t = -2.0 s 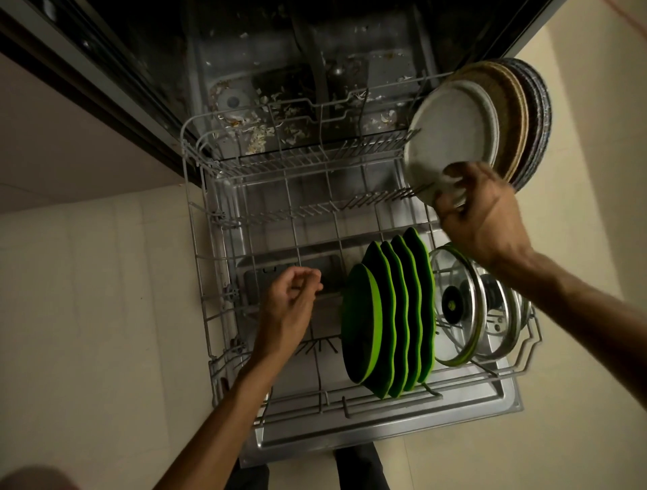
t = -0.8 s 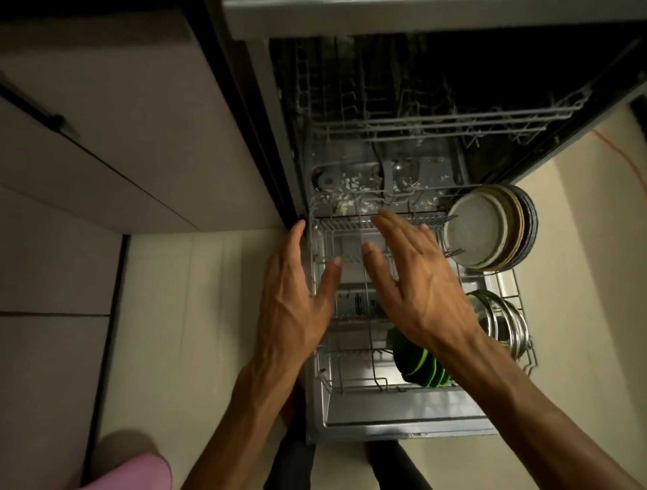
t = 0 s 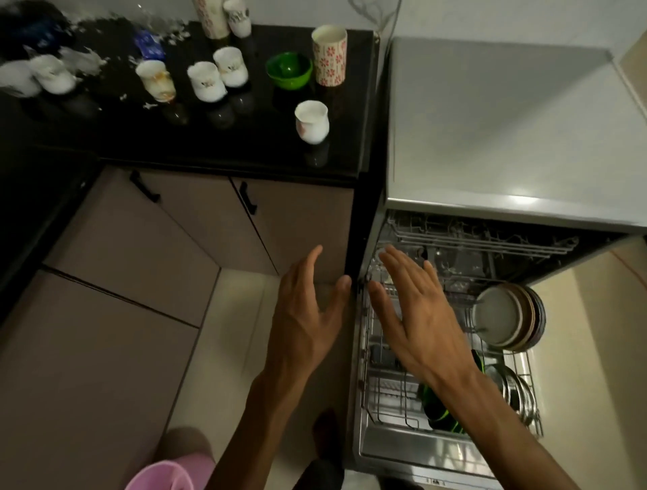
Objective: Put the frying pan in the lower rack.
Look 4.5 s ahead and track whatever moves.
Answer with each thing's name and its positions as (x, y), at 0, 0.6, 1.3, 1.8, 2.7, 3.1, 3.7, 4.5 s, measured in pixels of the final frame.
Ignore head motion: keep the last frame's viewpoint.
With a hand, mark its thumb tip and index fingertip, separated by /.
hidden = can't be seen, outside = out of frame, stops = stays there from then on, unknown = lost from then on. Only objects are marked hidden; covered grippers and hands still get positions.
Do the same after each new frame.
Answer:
left hand: (348, 280)/(321, 240) (315, 280)/(280, 240) (111, 204)/(89, 171) (24, 182)/(15, 155) (34, 97)/(24, 88) outside outside outside
right hand: (373, 284)/(380, 251) (365, 283)/(370, 241) (143, 209)/(179, 177) (24, 173)/(78, 152) (45, 69)/(84, 63) outside/(40, 53) outside outside

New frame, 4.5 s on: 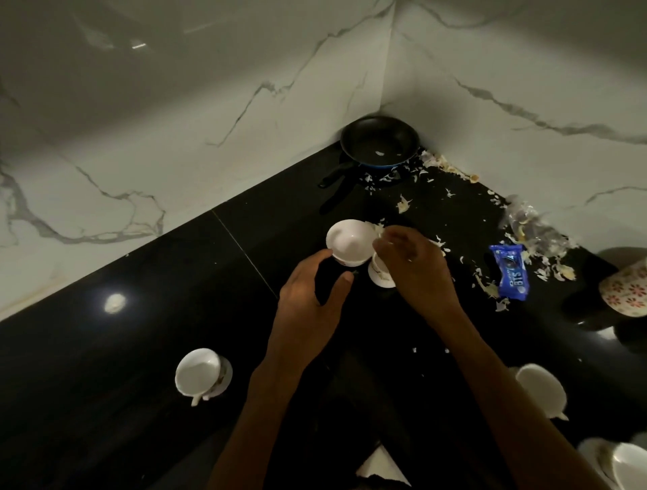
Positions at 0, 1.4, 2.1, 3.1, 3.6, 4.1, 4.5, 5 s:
black frying pan with blue outside: (379, 142) (353, 151) (402, 231) (357, 246) (359, 286) (416, 349) (450, 437) outside
left hand: (347, 274)/(336, 246) (317, 211)/(334, 219) (382, 303)/(390, 309) (345, 343)/(352, 333) (333, 413)/(352, 408) outside outside outside
right hand: (375, 236)/(381, 226) (334, 244)/(322, 243) (378, 268)/(373, 233) (408, 330)/(403, 307) (339, 436)/(318, 408) outside outside outside

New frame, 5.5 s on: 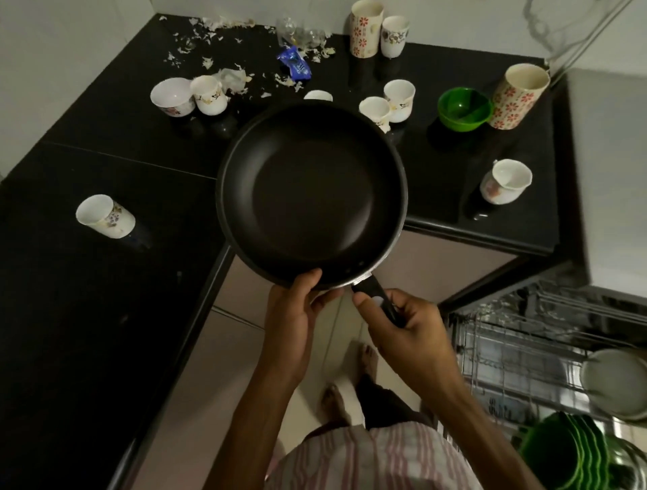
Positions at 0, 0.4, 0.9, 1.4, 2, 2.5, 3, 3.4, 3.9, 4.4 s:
black frying pan with blue outside: (311, 195) (373, 226) (510, 299) (567, 377) outside outside outside (625, 457) (580, 413) (550, 344)
left hand: (319, 276)/(320, 249) (356, 293)/(348, 270) (474, 375)/(457, 336) (497, 434)/(484, 402) (560, 487)/(555, 465) outside (570, 473)/(571, 450) (541, 422)/(534, 401) (517, 389)/(523, 382) (508, 329)/(500, 335)
right hand: (359, 299)/(368, 327) (420, 348)/(431, 380) (578, 452)/outside outside outside outside outside outside (646, 473)/(646, 481) (613, 377)/(608, 367)

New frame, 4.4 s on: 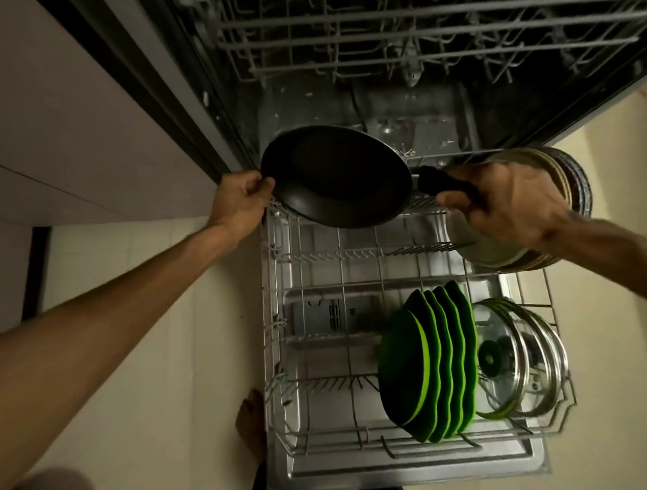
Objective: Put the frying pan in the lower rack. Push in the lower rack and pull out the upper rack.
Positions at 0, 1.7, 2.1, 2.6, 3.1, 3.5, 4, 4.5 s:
black frying pan with blue outside: (338, 177) (320, 179) (326, 179) (325, 179) (332, 180) stops
left hand: (269, 178)/(268, 197) (272, 166)/(268, 186) (281, 165)/(276, 184) (297, 188)/(272, 162) (319, 206)/(298, 178) (208, 201)/(176, 139) unknown
right hand: (444, 194)/(441, 180) (388, 187)/(390, 182) (385, 195)/(391, 190) (375, 209)/(378, 187) (347, 210)/(358, 184) (256, 168)/(287, 109) unknown

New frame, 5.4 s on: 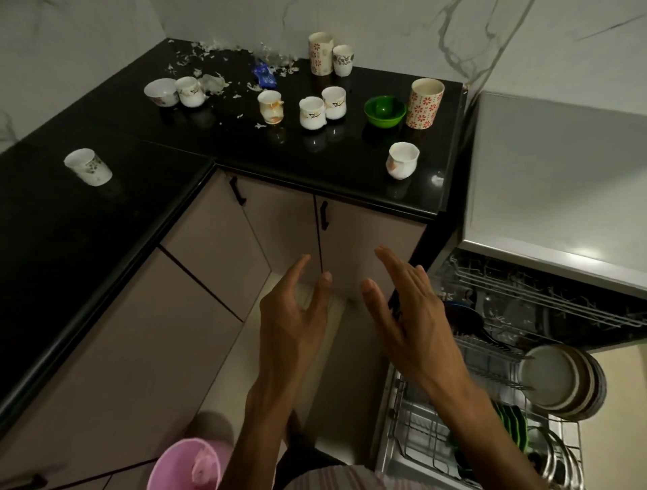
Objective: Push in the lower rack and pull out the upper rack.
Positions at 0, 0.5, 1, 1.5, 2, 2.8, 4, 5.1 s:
left hand: (331, 273)/(307, 248) (213, 220)/(204, 201) (179, 194)/(172, 181) (197, 153)/(187, 146) (193, 139)/(182, 127) (181, 124)/(179, 116) (255, 145)/(258, 138) (307, 195)/(317, 183)
right hand: (368, 284)/(377, 248) (228, 214)/(255, 190) (193, 183)/(218, 163) (222, 132)/(240, 117) (226, 113)/(244, 104) (225, 104)/(254, 100) (310, 146)/(340, 137) (348, 228)/(388, 224)

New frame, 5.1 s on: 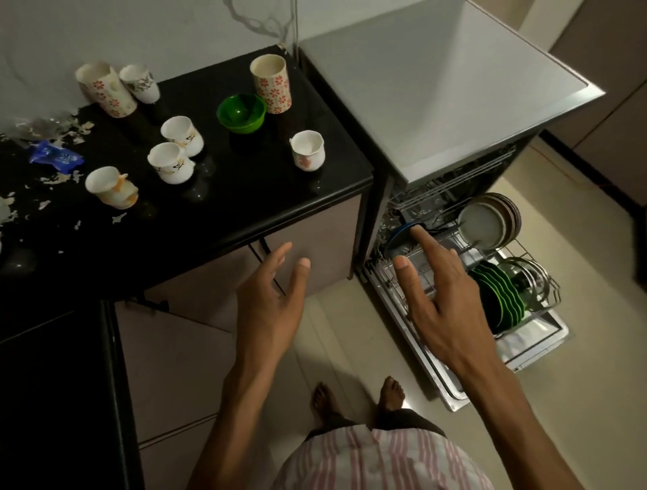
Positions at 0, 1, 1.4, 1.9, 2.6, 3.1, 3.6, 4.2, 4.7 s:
lower wire dishwasher rack: (460, 283) (460, 283) (460, 283) (460, 283) (460, 283) (460, 283) (460, 283) (463, 275) (456, 260)
left hand: (306, 258)/(291, 237) (485, 265)/(444, 247) (525, 255)/(489, 236) (632, 275)/(576, 257) (645, 290)/(600, 274) (599, 295)/(566, 289) (515, 337)/(513, 341) (484, 340)/(481, 348) (474, 323)/(474, 322)
right hand: (403, 262)/(413, 226) (622, 258)/(609, 225) (643, 254)/(626, 225) outside outside (633, 272)/(599, 255) (536, 316)/(529, 317) (523, 330)/(516, 329) (504, 304)/(501, 306)

